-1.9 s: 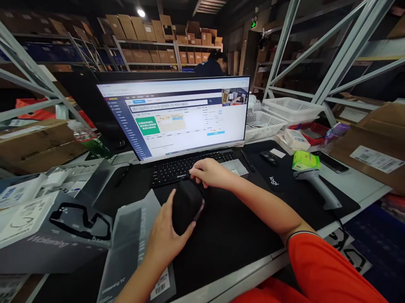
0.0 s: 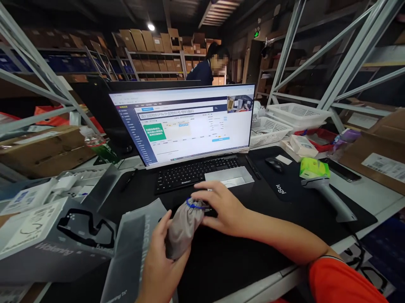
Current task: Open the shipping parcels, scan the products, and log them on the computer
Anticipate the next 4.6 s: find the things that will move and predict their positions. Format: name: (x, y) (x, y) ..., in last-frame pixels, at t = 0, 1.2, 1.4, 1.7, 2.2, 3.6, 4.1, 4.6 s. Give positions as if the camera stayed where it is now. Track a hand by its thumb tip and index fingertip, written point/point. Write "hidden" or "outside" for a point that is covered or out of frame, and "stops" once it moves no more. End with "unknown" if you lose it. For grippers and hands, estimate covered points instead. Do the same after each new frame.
grey pouch with blue drawstring: (184, 227) (170, 243) (170, 242) (180, 246) (169, 252) hidden (165, 236) (152, 246)
black sunglasses: hidden hidden hidden hidden hidden (201, 219) (208, 206) (217, 188)
left hand: (189, 236)/(169, 212) (165, 251)/(162, 237) (165, 251)/(168, 241) (173, 267)/(181, 256) (185, 256)/(159, 231) unknown
right hand: (196, 222)/(189, 207) outside (202, 246)/(186, 248) (185, 254)/(177, 254) (189, 245)/(183, 241) (198, 227)/(195, 226) (211, 199)/(209, 201) (224, 167)/(223, 167)

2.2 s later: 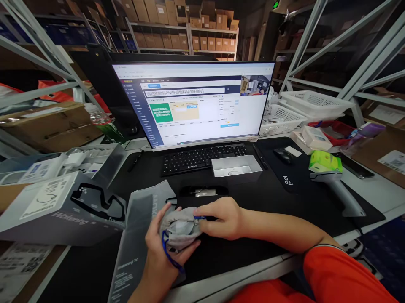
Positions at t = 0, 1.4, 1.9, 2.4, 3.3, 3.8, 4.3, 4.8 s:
grey pouch with blue drawstring: (179, 230) hidden (173, 215) (162, 223) (159, 214) hidden hidden hidden
black sunglasses: hidden (210, 202) (218, 190) (229, 174) (213, 192) (211, 188) (211, 186) (206, 191)
right hand: (197, 225)/(191, 220) (207, 209)/(204, 208) (222, 184)/(219, 185) (239, 152)/(234, 152) (230, 179)/(222, 178) (229, 180)/(226, 178) (236, 163)/(234, 167) (240, 176)/(235, 176)

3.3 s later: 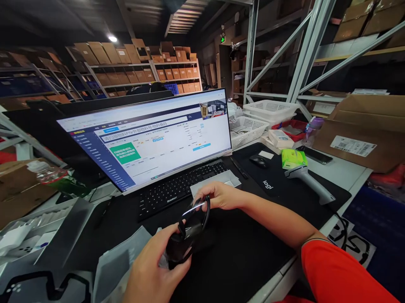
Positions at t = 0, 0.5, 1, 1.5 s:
black sunglasses: (189, 231) (187, 226) (184, 226) (176, 237)
left hand: (184, 247)/(182, 228) (173, 241)/(169, 225) (158, 243)/(159, 230) (148, 235)/(126, 223)
right hand: (200, 214)/(197, 211) (202, 213)/(200, 211) (206, 192)/(205, 196) (207, 209)/(204, 209)

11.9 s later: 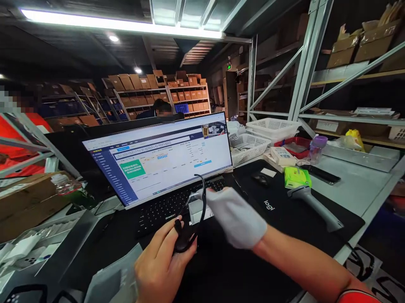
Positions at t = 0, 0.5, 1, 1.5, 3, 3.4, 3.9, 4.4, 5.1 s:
black sunglasses: (192, 221) (190, 224) (187, 222) (190, 217) (191, 250) (194, 251) (195, 253) (184, 255) (172, 245)
light grey cleaning cloth: hidden (191, 246) (196, 232) (191, 239) (217, 252) (227, 230) (222, 224) (208, 254) (194, 280)
left hand: (187, 234)/(184, 226) (183, 241)/(182, 236) (176, 252)/(183, 249) (178, 251)/(183, 238) (180, 257)/(185, 251) (178, 261)/(178, 258) (172, 259)/(175, 261) (179, 257)/(186, 238) (179, 243)/(174, 226)

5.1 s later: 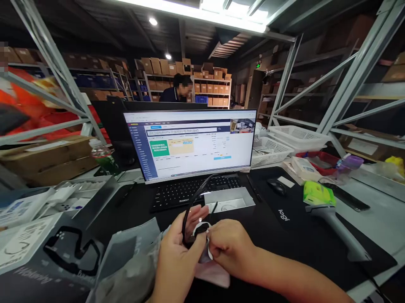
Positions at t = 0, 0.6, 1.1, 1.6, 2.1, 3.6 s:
black sunglasses: (196, 227) (200, 223) (214, 227) (215, 225) (213, 218) (209, 215)
light grey cleaning cloth: (211, 265) (225, 234) (231, 240) (238, 244) (236, 221) (291, 211)
left hand: (205, 227)/(198, 210) (200, 231)/(197, 206) (213, 240)/(207, 210) (211, 240)/(208, 210) (204, 234)/(205, 207) (202, 226)/(191, 188)
right hand: (210, 247)/(221, 259) (223, 226)/(244, 221) (218, 225)/(239, 226) (226, 212)/(241, 220) (239, 194)/(250, 204) (241, 194)/(234, 195)

